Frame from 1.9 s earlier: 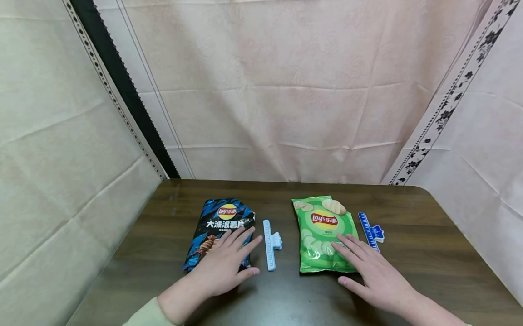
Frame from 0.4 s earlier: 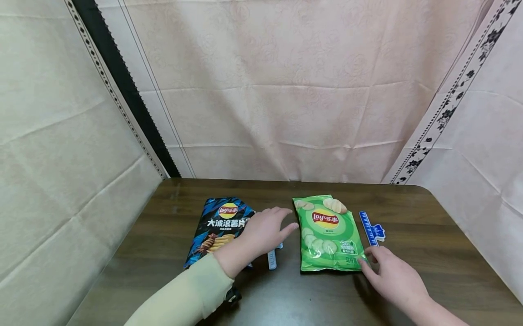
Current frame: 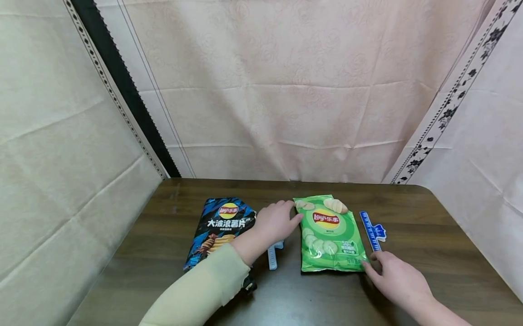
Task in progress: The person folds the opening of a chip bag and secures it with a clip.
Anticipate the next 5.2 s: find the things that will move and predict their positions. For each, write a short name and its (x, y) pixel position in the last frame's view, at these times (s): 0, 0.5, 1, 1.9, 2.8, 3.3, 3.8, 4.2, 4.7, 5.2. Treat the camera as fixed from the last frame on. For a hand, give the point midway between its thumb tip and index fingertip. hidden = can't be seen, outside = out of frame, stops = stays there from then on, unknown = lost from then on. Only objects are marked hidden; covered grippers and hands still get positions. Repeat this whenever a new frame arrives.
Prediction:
left hand: (297, 210) (298, 203) (296, 199) (298, 199) (304, 195) (307, 192) (311, 193) (317, 191) (322, 190) (328, 185)
right hand: (364, 263) (364, 265) (362, 267) (362, 268) (361, 269) stops

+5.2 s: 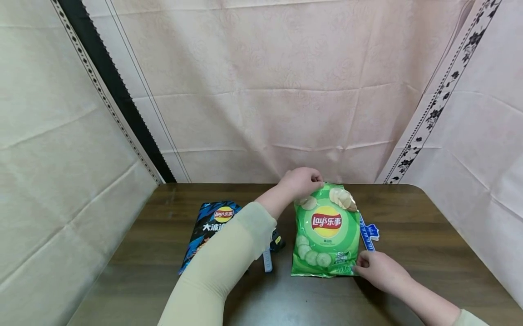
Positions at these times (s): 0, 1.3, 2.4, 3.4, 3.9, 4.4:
left hand: (321, 186) (329, 186) (330, 187) (334, 187) (332, 185) (335, 183)
right hand: (354, 270) (346, 257) (356, 227) stops

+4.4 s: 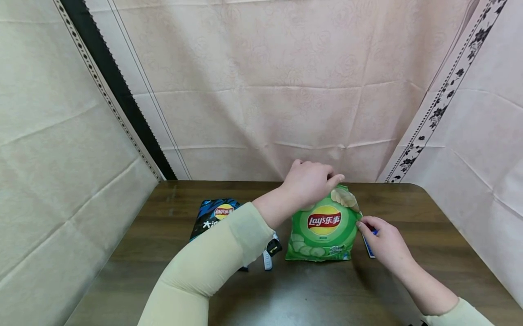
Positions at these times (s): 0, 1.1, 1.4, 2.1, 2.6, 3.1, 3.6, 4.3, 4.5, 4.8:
left hand: (336, 182) (325, 189) stops
right hand: (355, 224) (355, 223) (354, 223) (352, 218) (353, 218) (352, 219) (357, 218) (368, 222) (372, 224) (377, 227)

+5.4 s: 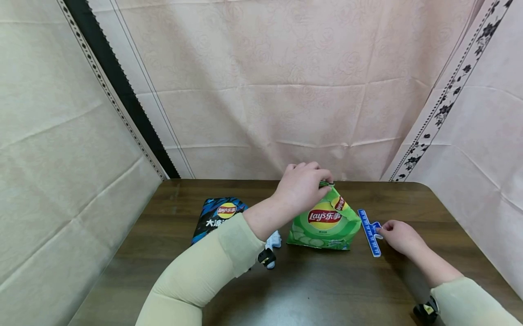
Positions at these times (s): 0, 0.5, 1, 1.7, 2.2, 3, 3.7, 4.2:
dark blue and white bag clip: (371, 233) (372, 233) (371, 233) (370, 233) (370, 232) (367, 223) stops
right hand: (380, 232) (380, 230) (379, 223) (377, 229) (376, 226) (373, 217) (379, 218) (377, 220)

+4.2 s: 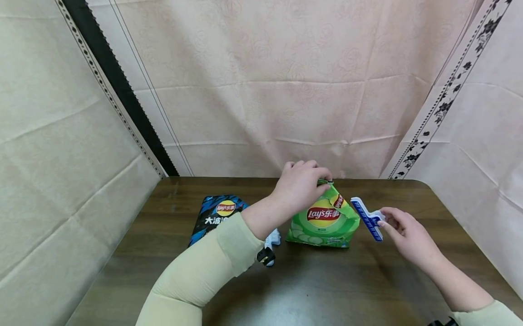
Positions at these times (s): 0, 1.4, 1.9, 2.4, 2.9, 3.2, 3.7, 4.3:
dark blue and white bag clip: (369, 219) (364, 218) (361, 215) (358, 213) (354, 212) stops
right hand: (376, 218) (373, 217) (370, 213) (366, 210) (361, 209) stops

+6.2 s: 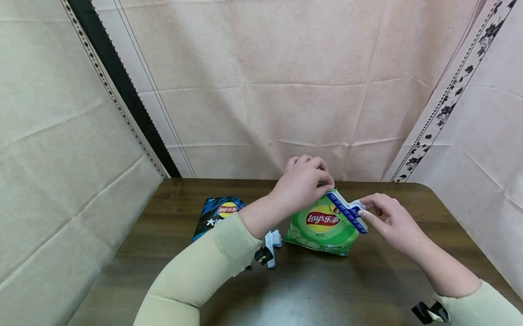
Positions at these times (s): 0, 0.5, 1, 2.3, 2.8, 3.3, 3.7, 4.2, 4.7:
right hand: (357, 209) (354, 205) (354, 204) (351, 205) (350, 202) (352, 204) (357, 217) (348, 245) (343, 252)

